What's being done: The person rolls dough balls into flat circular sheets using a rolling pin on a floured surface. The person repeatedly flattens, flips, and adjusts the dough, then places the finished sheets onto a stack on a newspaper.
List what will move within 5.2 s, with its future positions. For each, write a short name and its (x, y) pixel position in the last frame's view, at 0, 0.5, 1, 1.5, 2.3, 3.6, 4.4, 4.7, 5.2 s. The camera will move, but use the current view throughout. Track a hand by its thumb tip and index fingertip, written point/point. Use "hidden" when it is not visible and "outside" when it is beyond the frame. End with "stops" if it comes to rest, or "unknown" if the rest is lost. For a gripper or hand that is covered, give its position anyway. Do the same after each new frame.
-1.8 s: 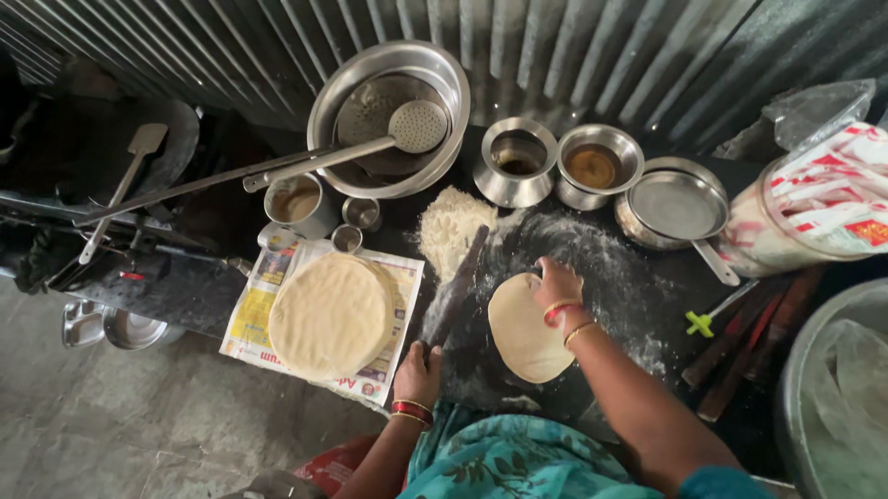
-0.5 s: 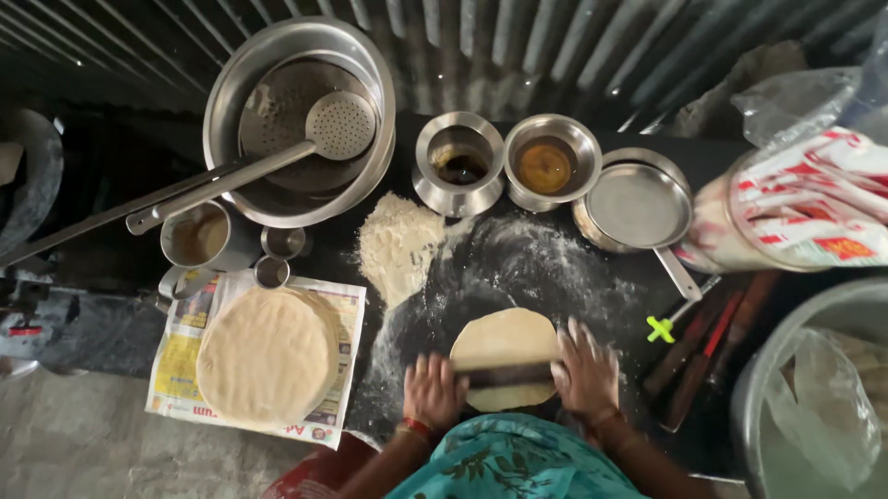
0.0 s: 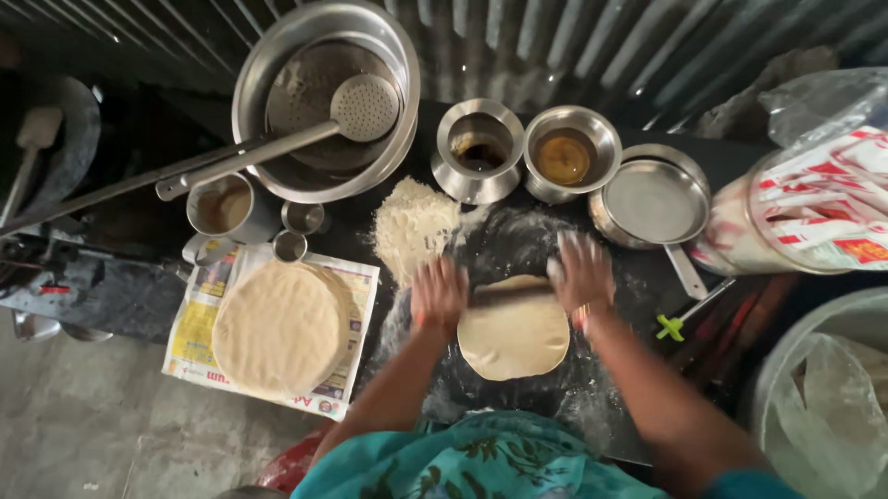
dark wooden rolling pin: (509, 292) (514, 334) (438, 291) (513, 382) (519, 315) (432, 288) (409, 291) (406, 288) (388, 280)
single round dough sheet: (513, 328) (518, 316) (526, 308) (519, 347) (521, 345) (521, 318) (604, 286) (549, 261) (479, 317)
left hand: (463, 277)/(447, 264) (476, 359)/(470, 343) (406, 347)/(393, 340) (464, 380)/(459, 352) (476, 280)/(464, 241) (403, 336)/(400, 331) (384, 335)/(386, 336) (380, 331)/(383, 332) (370, 330)/(370, 326)
right hand: (552, 270)/(564, 239) (559, 296)/(574, 268) (543, 272)/(550, 266) (565, 377)/(578, 358) (566, 296)/(582, 262) (560, 289)/(563, 288) (617, 295)/(599, 260) (500, 267)/(501, 253) (492, 338)/(478, 310)

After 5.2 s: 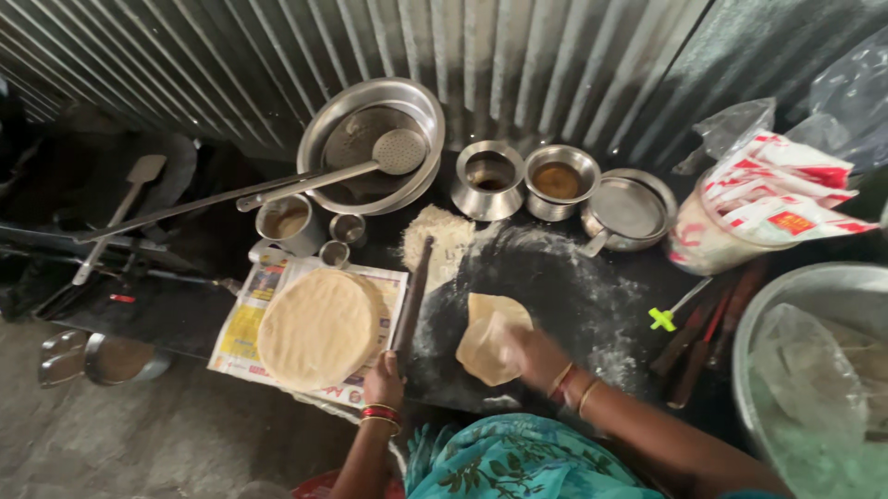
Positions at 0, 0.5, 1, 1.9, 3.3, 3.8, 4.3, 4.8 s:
dark wooden rolling pin: (409, 304) (398, 304) (396, 302) (427, 314) (433, 311) (415, 311) stops
single round dough sheet: (493, 338) (488, 339) (485, 345) (533, 337) (523, 336) (516, 283) (509, 290) (513, 352)
left hand: (393, 348)/(391, 349) (383, 346)/(381, 347) (382, 345)/(381, 348) (416, 385)/(400, 351) (423, 378)/(411, 353) (413, 382)/(395, 350) (408, 383)/(391, 352) (405, 370)/(393, 352)
right hand: (505, 349)/(492, 323) (575, 280)/(600, 250) (499, 311)/(502, 301) (517, 316)/(513, 314) (512, 291)/(512, 283) (476, 305)/(479, 263) (492, 287)/(511, 252) (495, 355)/(494, 312)

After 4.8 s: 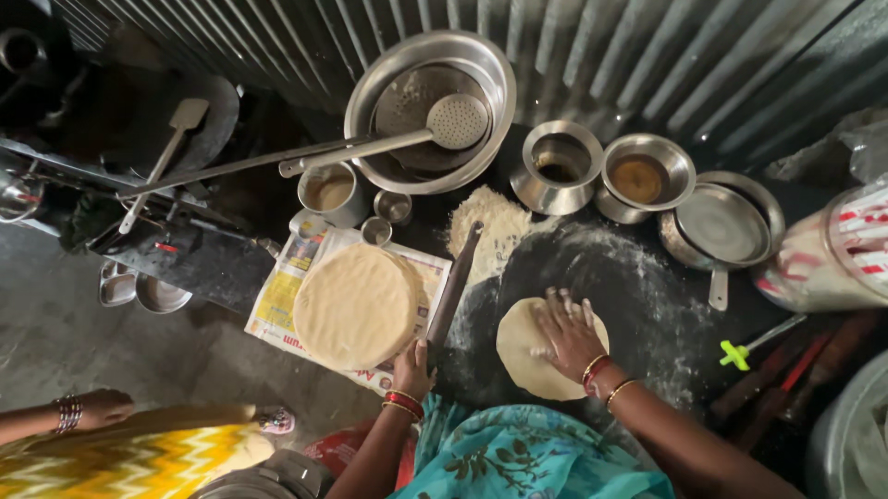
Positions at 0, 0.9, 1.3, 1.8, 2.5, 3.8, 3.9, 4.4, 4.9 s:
dark wooden rolling pin: (451, 291) (537, 318) (541, 352) (545, 381) (536, 331) (481, 294) (482, 294) (540, 376) (580, 347)
single round dough sheet: (551, 348) (548, 352) (548, 360) (548, 358) (548, 347) (553, 334) (554, 334) (560, 372) (559, 378)
left hand: (437, 350)/(426, 331) (495, 339)/(490, 314) (497, 335)/(480, 300) (501, 381)/(490, 343) (495, 327)/(475, 294) (454, 343)/(442, 334) (454, 343)/(442, 334) (485, 393)/(481, 372) (556, 294)/(555, 256)
right hand: (531, 350)/(537, 304) (581, 327)/(599, 301) (587, 336)/(602, 304) (588, 370)/(599, 327) (577, 309)/(583, 272) (575, 290)/(566, 274) (580, 304)/(565, 283) (605, 409)/(613, 392) (641, 340)/(663, 323)

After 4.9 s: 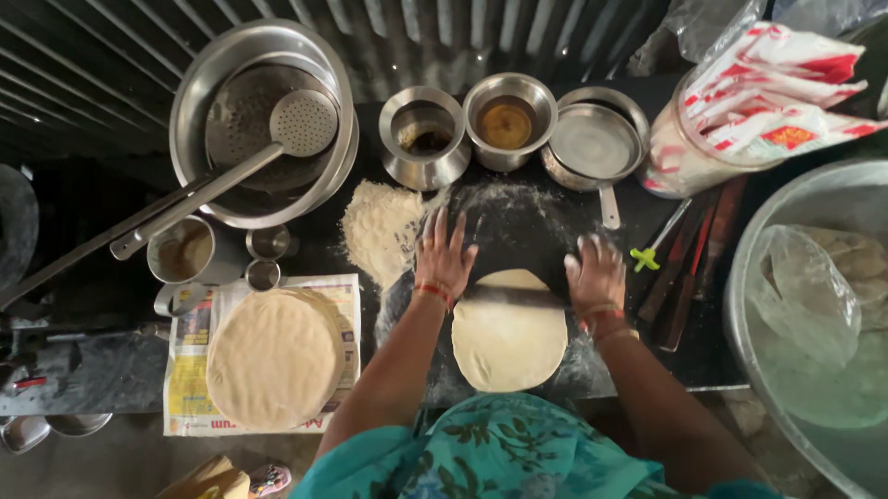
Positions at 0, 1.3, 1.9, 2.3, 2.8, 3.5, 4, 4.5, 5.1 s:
dark wooden rolling pin: (516, 297) (490, 286) (441, 284) (384, 280) (390, 276) stops
single round dough sheet: (509, 331) (506, 323) (510, 306) (515, 305) (468, 332) (495, 310) (509, 308) (509, 307) (512, 300)
left hand: (476, 256)/(462, 219) (443, 274)/(421, 245) (428, 331)/(419, 325) (379, 340)/(381, 345) stops
right hand: (567, 268)/(581, 244) (527, 258)/(534, 224) (530, 238)/(532, 229) (525, 251)/(511, 236) (495, 356)/(457, 304) (548, 338)/(552, 288) (513, 303)/(536, 267) (535, 268)/(537, 261) (519, 264)/(523, 245)

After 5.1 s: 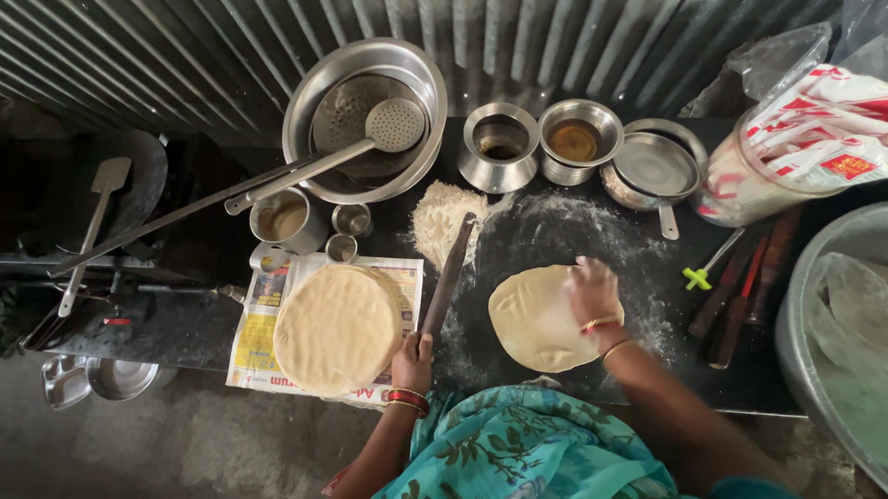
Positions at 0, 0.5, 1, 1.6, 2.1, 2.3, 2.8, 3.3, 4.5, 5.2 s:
dark wooden rolling pin: (445, 281) (494, 295) (547, 337) (542, 315) (531, 290) (533, 339) (529, 304) (534, 336) (558, 306) (537, 283)
left hand: (427, 335)/(424, 338) (465, 340)/(455, 337) (491, 340)/(493, 314) (500, 279)/(488, 244) (481, 258)/(463, 228) (490, 336)/(476, 297) (483, 291)/(463, 258) (491, 331)/(480, 291) (510, 298)/(499, 259) (490, 263)/(474, 230)
right hand: (564, 282)/(569, 265) (562, 300)/(596, 265) (590, 346)/(613, 320) (589, 309)/(609, 277) (573, 261)/(588, 229) (577, 335)/(589, 299) (568, 276)/(584, 238) (582, 327)/(600, 286) (606, 278)/(619, 245) (576, 246)/(581, 217)

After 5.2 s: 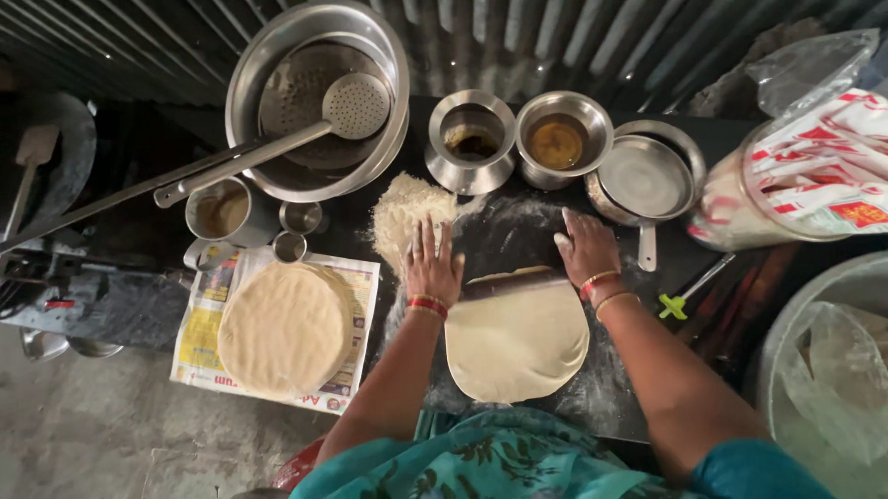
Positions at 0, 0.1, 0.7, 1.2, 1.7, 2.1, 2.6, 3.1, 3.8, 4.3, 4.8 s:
dark wooden rolling pin: (511, 284) (510, 287) (488, 286) (493, 322) (508, 334) (465, 285) (464, 285) (516, 347) (502, 313) (500, 381) (519, 364)
left hand: (462, 261)/(446, 224) (462, 269)/(446, 232) (439, 284)/(410, 254) (454, 342)/(427, 310) (473, 367)/(447, 330) (430, 292)/(398, 263) (429, 294)/(399, 270) (466, 340)/(459, 297) (451, 270)/(439, 233) (443, 368)/(441, 331) (470, 362)/(469, 323)
right hand: (558, 246)/(567, 214) (557, 254)/(566, 222) (519, 234)/(524, 201) (524, 280)/(527, 241) (538, 299)/(542, 261) (487, 235)/(490, 203) (480, 233)/(489, 200) (570, 349)/(591, 313) (552, 314)/(576, 284) (549, 401)/(573, 369) (578, 360)/(596, 326)

